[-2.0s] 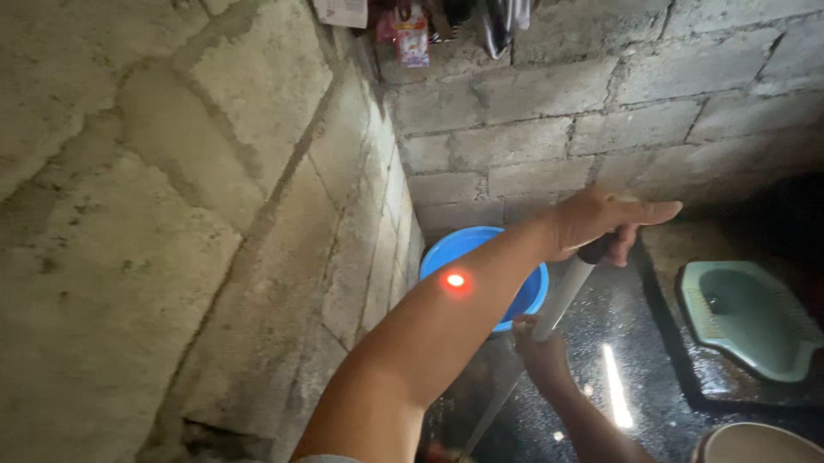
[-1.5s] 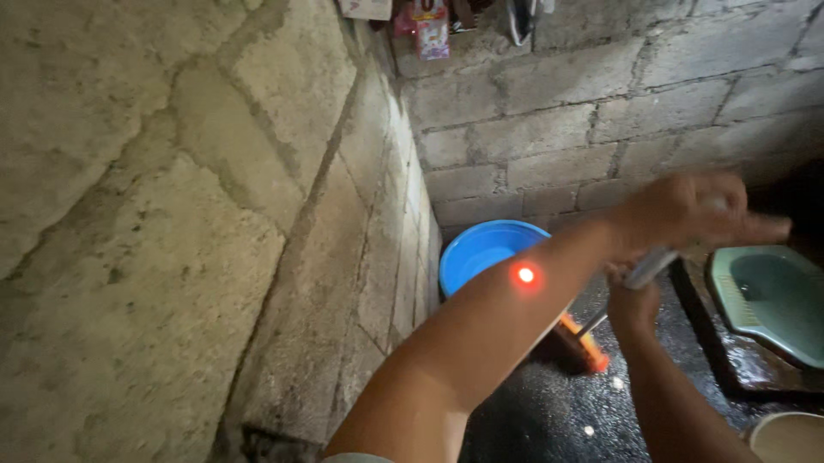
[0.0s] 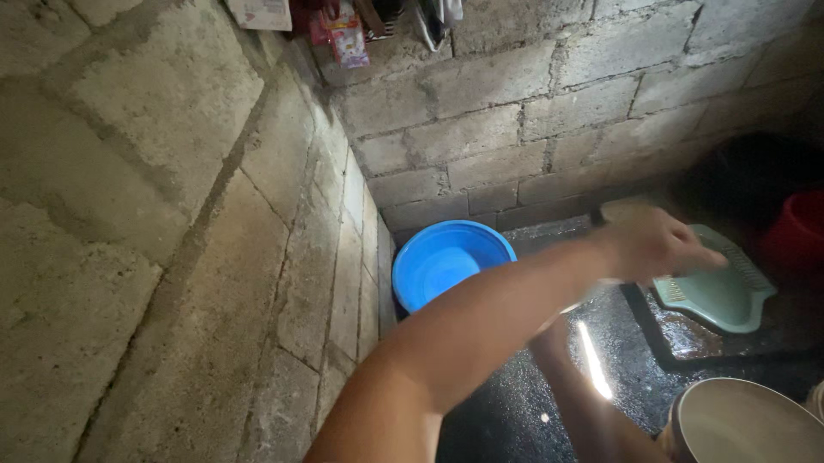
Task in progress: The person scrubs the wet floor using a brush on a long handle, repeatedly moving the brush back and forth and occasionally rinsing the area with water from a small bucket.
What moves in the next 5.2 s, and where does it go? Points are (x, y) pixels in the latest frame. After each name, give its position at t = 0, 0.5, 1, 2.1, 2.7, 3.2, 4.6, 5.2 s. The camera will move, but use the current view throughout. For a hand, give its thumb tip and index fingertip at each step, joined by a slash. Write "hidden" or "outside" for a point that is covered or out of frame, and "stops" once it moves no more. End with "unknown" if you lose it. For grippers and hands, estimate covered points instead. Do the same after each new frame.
long-handled orange scrub brush: (570, 306) (600, 299) (641, 299) (519, 282) (549, 279) hidden (661, 314) (628, 297)
left hand: (721, 263)/(703, 263) (738, 290)/(722, 300) (787, 292)/(758, 301) (769, 276)/(725, 299) (708, 143)/(658, 186) (742, 222)/(689, 252) outside/(790, 168) outside/(778, 218)
right hand: (529, 298)/(526, 291) (547, 286)/(546, 276) (561, 302)/(560, 300) (570, 278)/(575, 271) (539, 286)/(538, 279) (589, 249)/(591, 245) (629, 306)/(630, 304) (621, 259)/(621, 254)

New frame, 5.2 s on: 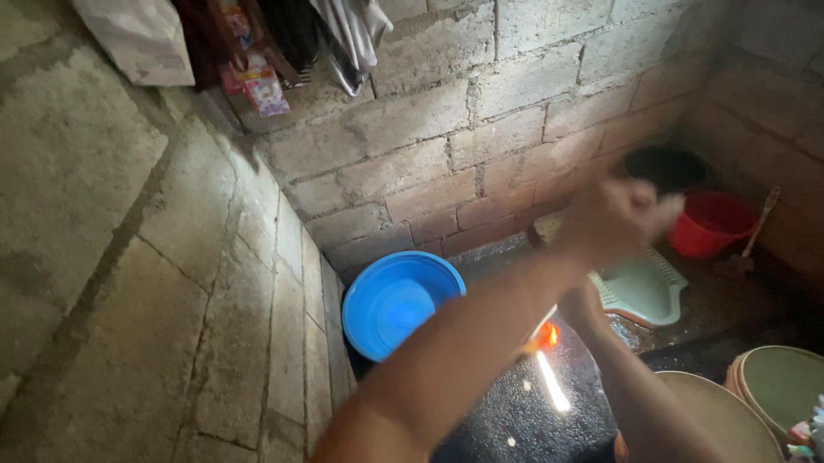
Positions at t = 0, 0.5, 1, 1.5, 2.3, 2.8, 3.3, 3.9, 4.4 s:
long-handled orange scrub brush: (551, 314) (561, 283) (457, 220) (515, 212) (512, 184) (476, 208) (518, 174) (529, 186) (539, 196)
left hand: (678, 204)/(649, 231) (624, 122)/(611, 151) (566, 148)/(545, 169) (513, 68)/(513, 89) (508, 59)/(503, 78) (520, 97)/(513, 120) (512, 54)/(507, 78) (575, 98)/(558, 121) (534, 88)/(524, 108)
right hand: (545, 276)/(545, 270) (541, 285)/(538, 280) (489, 209)/(491, 204) (508, 229)/(512, 228) (504, 201)/(509, 206) (473, 195)/(475, 188) (509, 186)/(513, 190) (490, 176)/(484, 179) (530, 205)/(536, 208)

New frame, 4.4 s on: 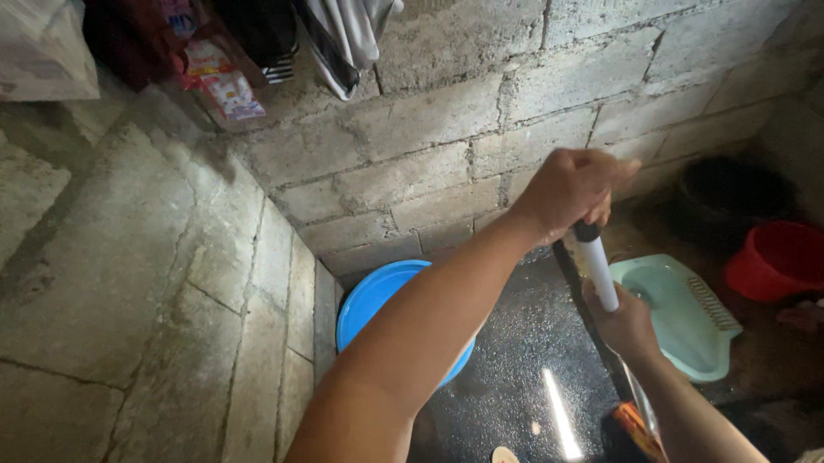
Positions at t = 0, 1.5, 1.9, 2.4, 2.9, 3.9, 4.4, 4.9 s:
long-handled orange scrub brush: (608, 302) (628, 294) (586, 254) (628, 212) (594, 187) (603, 231) (569, 190) (599, 228)
left hand: (639, 165)/(613, 192) (718, 131)/(681, 161) (697, 84)/(671, 111) (679, 41)/(660, 82) (636, 77)/(621, 97) (611, 90)/(603, 120) (592, 89)/(580, 108) (614, 92)/(608, 115)
right hand: (586, 286)/(592, 287) (610, 279)/(617, 279) (558, 228)/(561, 225) (608, 210)/(608, 217) (573, 193)/(576, 197) (588, 239)/(588, 240) (553, 193)/(558, 192) (588, 236)/(587, 236)

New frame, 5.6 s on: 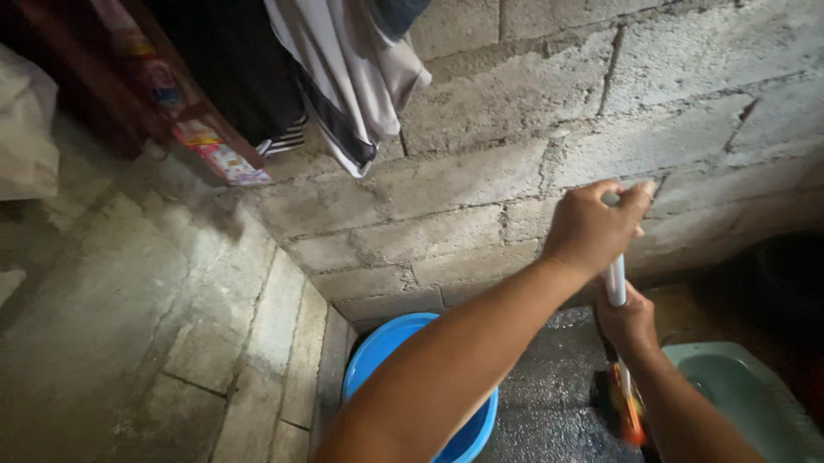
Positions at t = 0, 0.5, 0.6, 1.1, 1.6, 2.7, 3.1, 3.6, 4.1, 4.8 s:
long-handled orange scrub brush: (617, 300) (592, 322) (589, 322) (615, 339) (588, 293) (606, 340) (599, 362) (623, 390) (590, 245) (579, 378)
left hand: (649, 188)/(638, 205) (643, 213)/(624, 233) (639, 204)/(622, 231) (617, 193)/(595, 199) (619, 215)/(599, 218) (617, 229)/(603, 232) (659, 275)/(635, 287) (642, 247)/(642, 266) (600, 235)/(598, 251) (548, 232)/(553, 259)
right hand: (598, 285)/(603, 285) (584, 266)/(589, 251) (577, 270)/(583, 262) (597, 329)/(600, 332) (572, 282)/(577, 280) (592, 328)/(595, 321) (578, 286)/(577, 278) (604, 369)/(608, 366) (525, 305)/(528, 309) (567, 368)/(576, 369)

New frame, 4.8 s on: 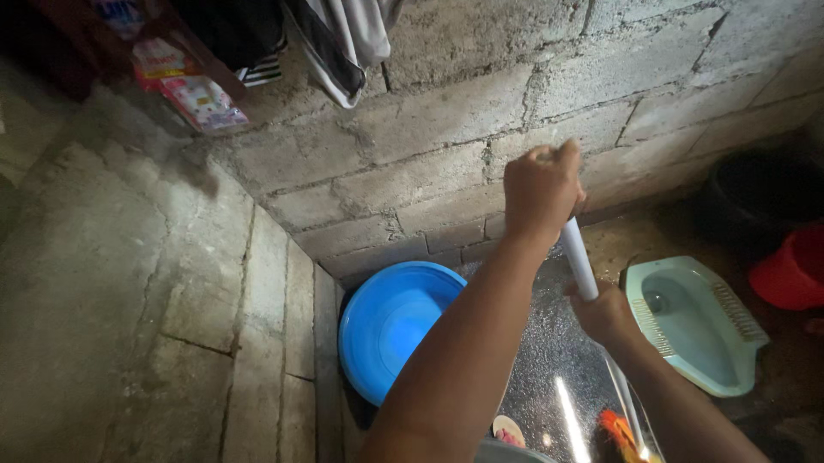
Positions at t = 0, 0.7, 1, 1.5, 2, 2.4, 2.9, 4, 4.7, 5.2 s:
long-handled orange scrub brush: (588, 292) (499, 267) (574, 258) (537, 286) (539, 296) (540, 246) (487, 262) (535, 314) (549, 261) (476, 265)
left hand: (569, 143)/(572, 173) (631, 150)/(613, 171) (587, 125)/(578, 143) (551, 121)/(546, 151) (604, 159)/(586, 176) (525, 140)/(527, 167) (650, 169)/(623, 192) (645, 177)/(620, 201) (593, 116)/(581, 154) (673, 151)/(651, 155)
right hand: (569, 289)/(575, 289) (505, 236)/(507, 232) (550, 254)/(553, 256) (507, 240)/(508, 235) (513, 246)/(511, 230) (521, 251)/(521, 246) (495, 252)/(495, 230) (519, 256)/(516, 246) (525, 255)/(530, 257) (506, 236)/(505, 232)

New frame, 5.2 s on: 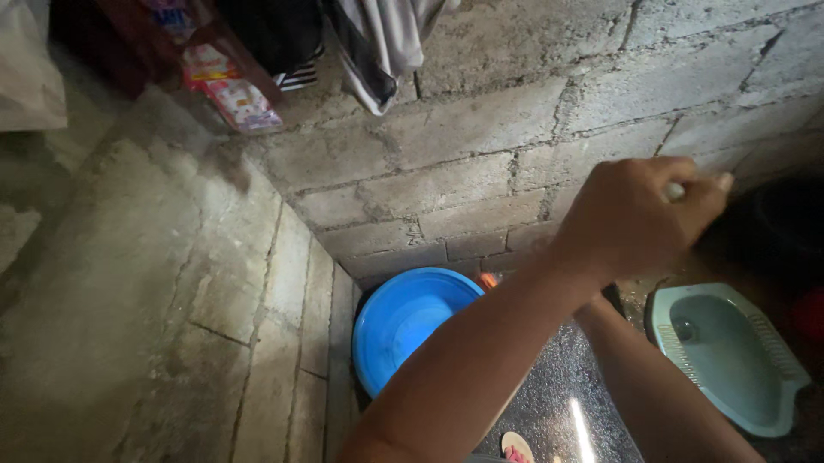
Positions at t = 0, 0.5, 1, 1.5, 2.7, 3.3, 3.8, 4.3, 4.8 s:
long-handled orange scrub brush: (496, 279) (625, 304) (620, 180) (604, 281) (626, 312) (616, 363) (598, 332) (805, 441) (769, 398)
left hand: (721, 181)/(695, 182) (650, 150)/(638, 180) (666, 152)/(654, 171) (613, 149)/(610, 170) (723, 205)/(690, 238) (794, 256)/(737, 286) outside outside outside
right hand: (529, 251)/(529, 246) (604, 306)/(601, 300) (522, 239)/(524, 227) (580, 284)/(587, 283) (602, 307)/(607, 296) (602, 319)/(607, 313) (604, 312)/(617, 301) (735, 399)/(726, 387) (703, 351)/(705, 347)

